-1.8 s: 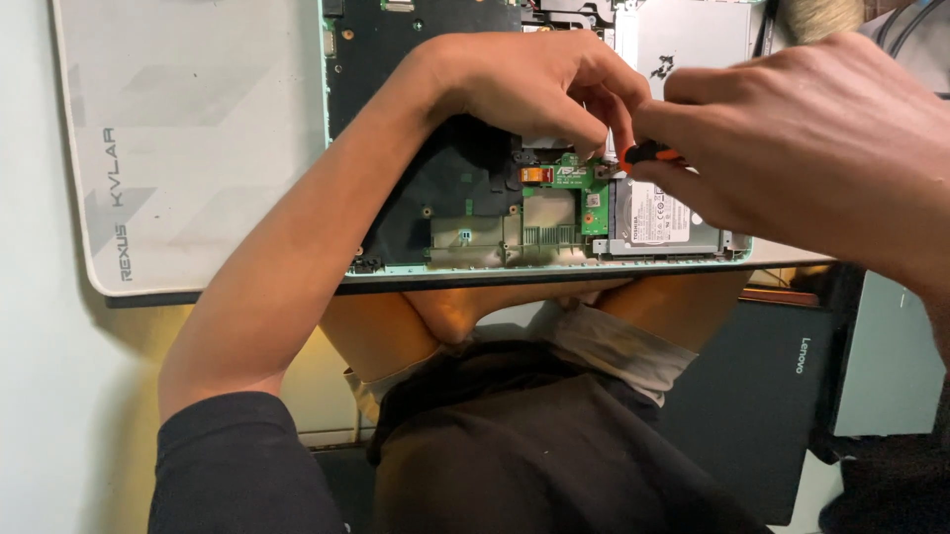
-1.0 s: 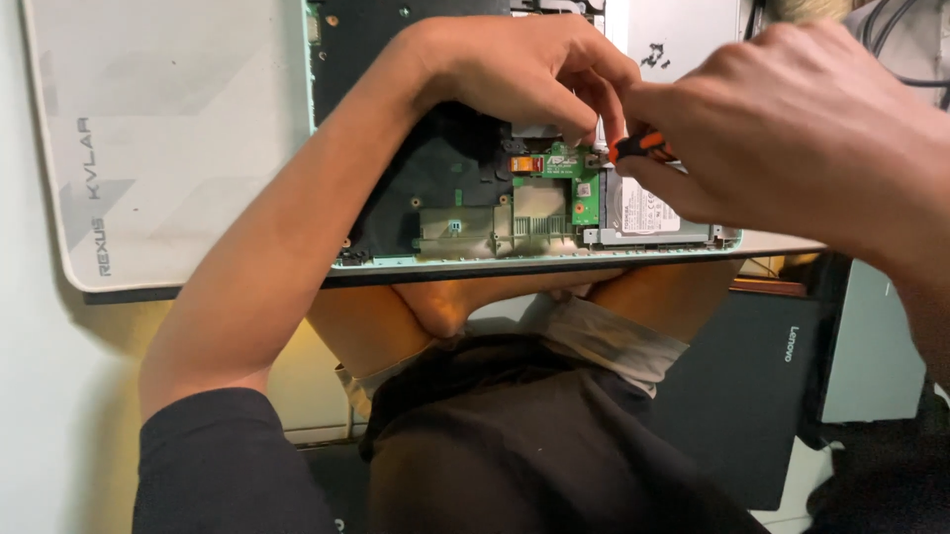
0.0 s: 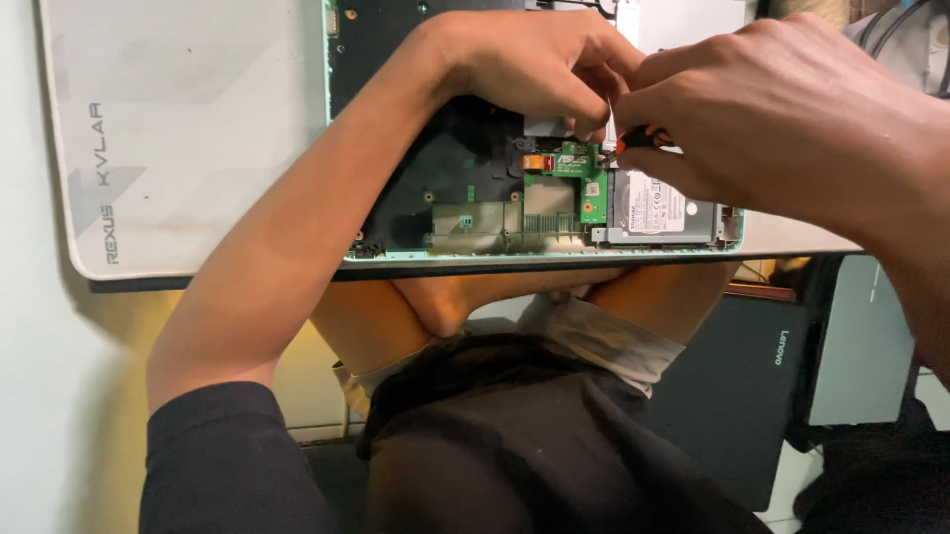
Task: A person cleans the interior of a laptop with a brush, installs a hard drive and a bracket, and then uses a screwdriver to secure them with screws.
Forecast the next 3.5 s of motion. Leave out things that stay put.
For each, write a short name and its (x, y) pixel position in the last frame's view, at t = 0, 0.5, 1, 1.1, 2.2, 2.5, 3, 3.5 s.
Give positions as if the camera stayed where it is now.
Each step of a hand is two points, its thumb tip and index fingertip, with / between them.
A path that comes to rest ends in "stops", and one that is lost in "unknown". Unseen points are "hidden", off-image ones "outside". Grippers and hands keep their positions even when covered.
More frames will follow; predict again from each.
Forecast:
orange and black screwdriver: (641, 138) (783, 67) (792, 68) (789, 68) (772, 84) (760, 77) (760, 78) (749, 89)
small black screw: hidden hidden hidden (694, 53) (656, 72) (649, 59) (651, 62) (636, 73)
left hand: (581, 119)/(640, 134) (611, 19)/(616, 26) (604, 32)/(611, 31) (603, 33)/(610, 30) (645, 94)/(637, 73) (636, 83)/(634, 67) (639, 84)/(644, 70) (607, 83)/(615, 74)
right hand: (657, 146)/(649, 133) (753, 79)/(775, 43) (769, 71)/(792, 53) (767, 70)/(788, 52) (745, 95)/(776, 65) (735, 87)/(765, 57) (732, 92)/(761, 59) (722, 98)/(750, 74)

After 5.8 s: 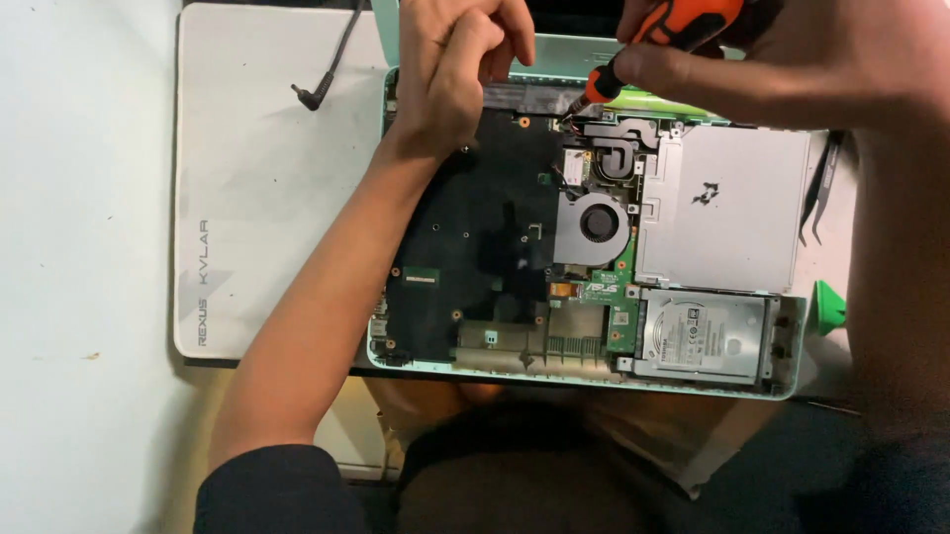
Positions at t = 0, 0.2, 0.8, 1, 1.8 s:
orange and black screwdriver: (650, 44) (618, 51) (628, 79) (631, 89) (570, 45)
small black screw: (558, 120) (538, 114) (542, 163) (543, 179) (473, 115)
right hand: (631, 85)/(645, 37) (601, 89)/(610, 39) unknown

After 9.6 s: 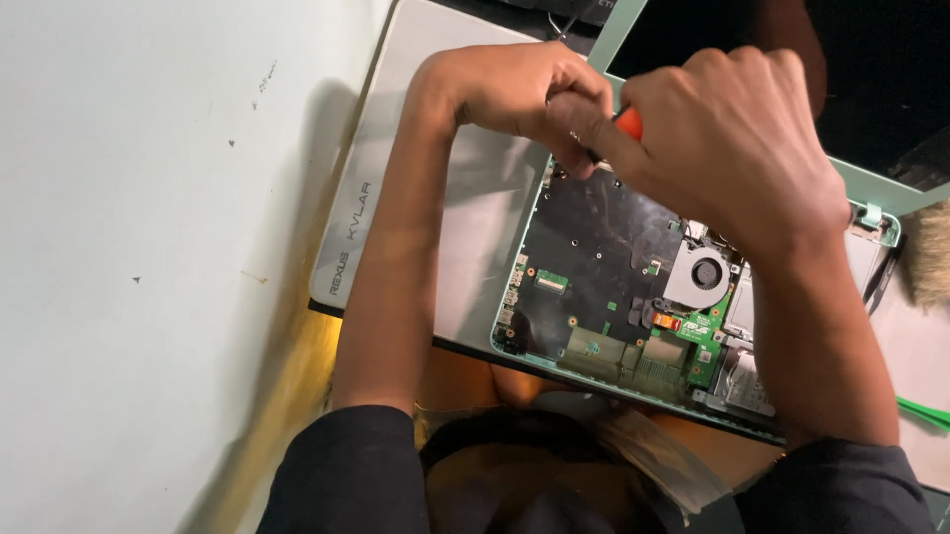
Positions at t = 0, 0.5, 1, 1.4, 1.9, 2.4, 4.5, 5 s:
orange and black screwdriver: (625, 126) (627, 121) (616, 118) (614, 119) (612, 115) (617, 137) (602, 124) (592, 125)
left hand: (572, 178)/(588, 156) (581, 175)/(600, 168) (577, 175)/(591, 172) (558, 163)/(603, 165) (568, 175)/(585, 170) (561, 179)/(577, 172) unknown
right hand: (579, 95)/(676, 142) (583, 103)/(678, 129) (586, 105)/(652, 121) (560, 125)/(663, 121) (577, 105)/(660, 129) (583, 117)/(657, 139) (610, 129)/(636, 104) (591, 119)/(629, 110)

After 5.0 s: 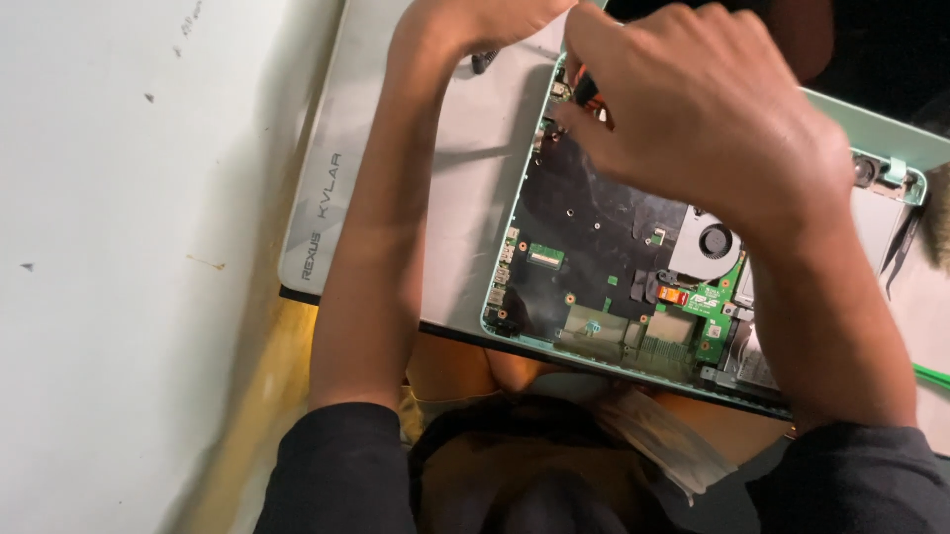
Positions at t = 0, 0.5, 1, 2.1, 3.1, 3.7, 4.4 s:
orange and black screwdriver: (586, 89) (816, 131) outside outside (946, 158) (913, 172) (900, 170)
small black screw: hidden hidden hidden (870, 222) (810, 117) (796, 135) (784, 143)
left hand: (663, 24)/(642, 29) (626, 137)/(618, 117) (618, 140)/(611, 107) (625, 135)/(613, 108) (810, 143)/(804, 132) (787, 151)/(788, 140) (775, 162)/(779, 152)
right hand: (586, 82)/(628, 70) (918, 200)/(949, 189) outside outside outside (907, 176)/outside (894, 179)/outside

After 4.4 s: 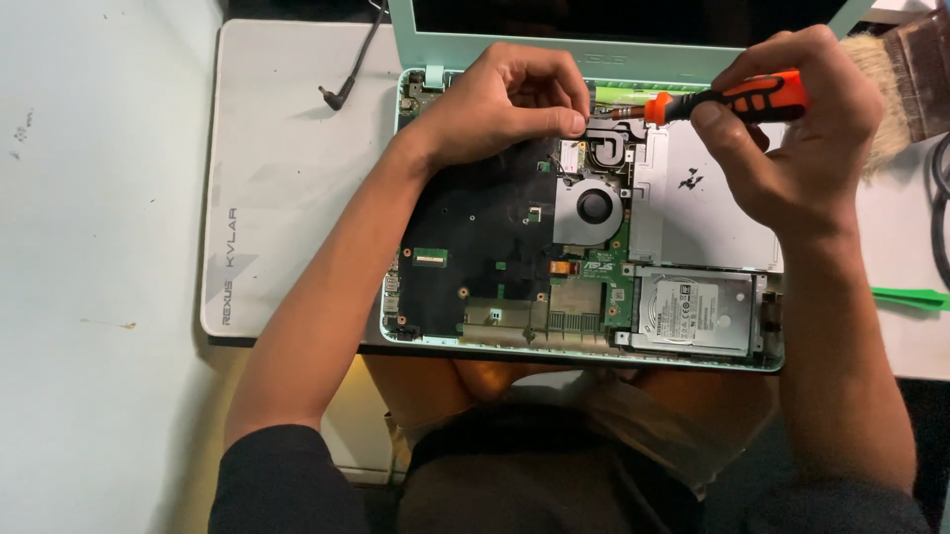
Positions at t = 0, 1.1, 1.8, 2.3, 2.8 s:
orange and black screwdriver: (704, 104) (691, 120) (695, 121) (593, 109) (489, 97)
small black screw: (589, 114) (593, 119) (588, 138) (507, 155) (431, 171)
left hand: (582, 133)/(581, 124) (584, 129)/(587, 122) (579, 150)/(581, 145) (485, 78)/(477, 86) (427, 102)/(408, 119)
right hand: (706, 112)/(735, 81) (684, 135)/(703, 129) (704, 144)/(740, 69) unknown

